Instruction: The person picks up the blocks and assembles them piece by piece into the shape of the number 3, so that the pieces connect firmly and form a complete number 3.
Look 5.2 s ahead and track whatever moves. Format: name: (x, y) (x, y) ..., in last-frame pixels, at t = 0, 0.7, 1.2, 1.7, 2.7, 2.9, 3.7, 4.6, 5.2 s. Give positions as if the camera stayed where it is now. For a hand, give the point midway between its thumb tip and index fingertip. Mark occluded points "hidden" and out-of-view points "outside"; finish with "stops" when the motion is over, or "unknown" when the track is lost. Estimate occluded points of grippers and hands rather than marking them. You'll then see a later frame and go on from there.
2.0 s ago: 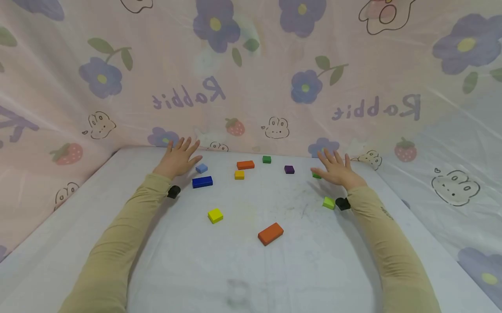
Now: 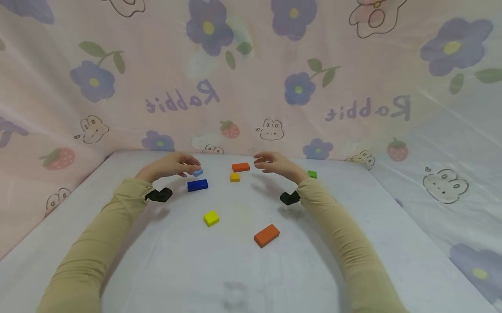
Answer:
dark blue rectangular block: (198, 185) (198, 185) (198, 185) (199, 186) (200, 186) (200, 186) (210, 181) (238, 182) (243, 189)
amber yellow square block: (235, 177) (235, 177) (235, 177) (234, 178) (234, 178) (235, 179) (247, 176) (261, 176) (260, 185)
left hand: (200, 169) (203, 180) (200, 183) (200, 187) (198, 188) (198, 188) (209, 184) (237, 185) (243, 191)
right hand: (256, 162) (244, 173) (240, 175) (235, 177) (237, 180) (237, 180) (248, 177) (264, 178) (262, 186)

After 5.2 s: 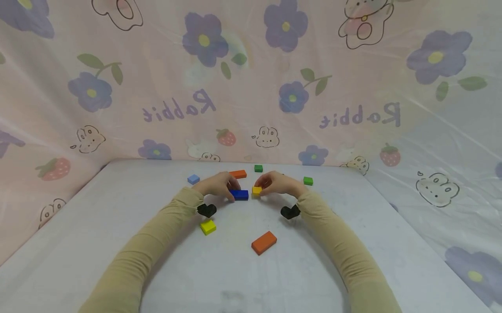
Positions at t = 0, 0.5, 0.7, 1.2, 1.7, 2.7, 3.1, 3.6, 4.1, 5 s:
right hand: (259, 192) (256, 195) (255, 195) (255, 196) (255, 196) (258, 189) (264, 180) (272, 170) (282, 167) (283, 171)

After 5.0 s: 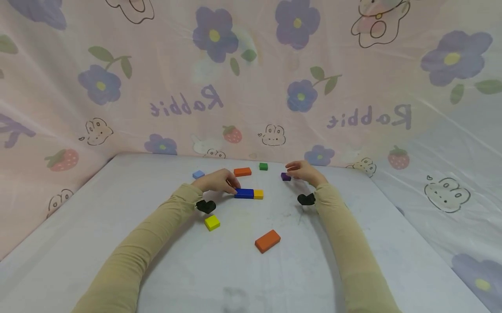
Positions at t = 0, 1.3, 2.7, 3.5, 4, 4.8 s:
purple square block: (285, 177) (286, 177) (273, 176) (264, 183) stops
right hand: (289, 171) (289, 177) (275, 177) (266, 184) stops

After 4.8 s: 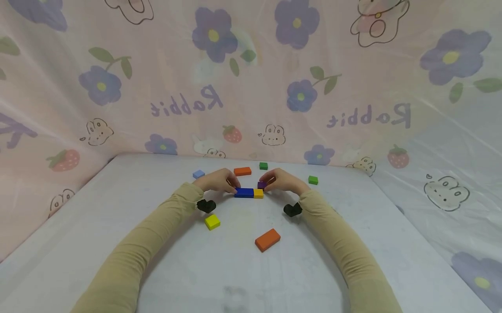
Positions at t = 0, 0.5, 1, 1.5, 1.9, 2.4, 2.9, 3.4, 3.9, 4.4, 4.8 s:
right hand: (263, 186) (265, 186) (265, 186) (265, 186) (272, 176) (291, 171) (311, 182) (325, 196) (328, 205) (327, 209) (328, 209)

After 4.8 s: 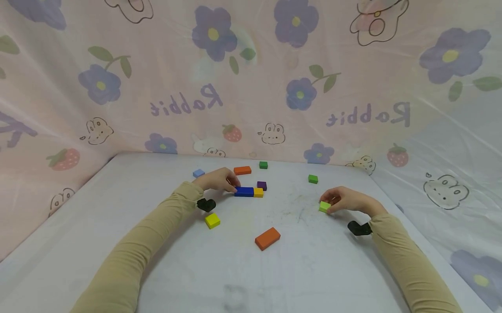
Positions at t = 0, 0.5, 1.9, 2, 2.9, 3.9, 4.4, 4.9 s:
lime green square block: (325, 207) (320, 202) (278, 196) (277, 196) (267, 199) stops
right hand: (327, 208) (323, 203) (281, 196) (279, 196) (269, 199) stops

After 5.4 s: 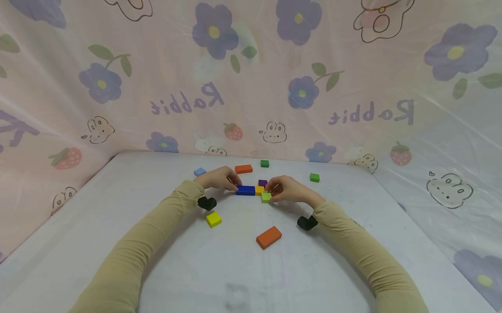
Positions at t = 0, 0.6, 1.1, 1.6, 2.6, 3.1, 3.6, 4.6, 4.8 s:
right hand: (270, 198) (275, 190) (293, 168) (315, 162) (321, 172) (317, 175) stops

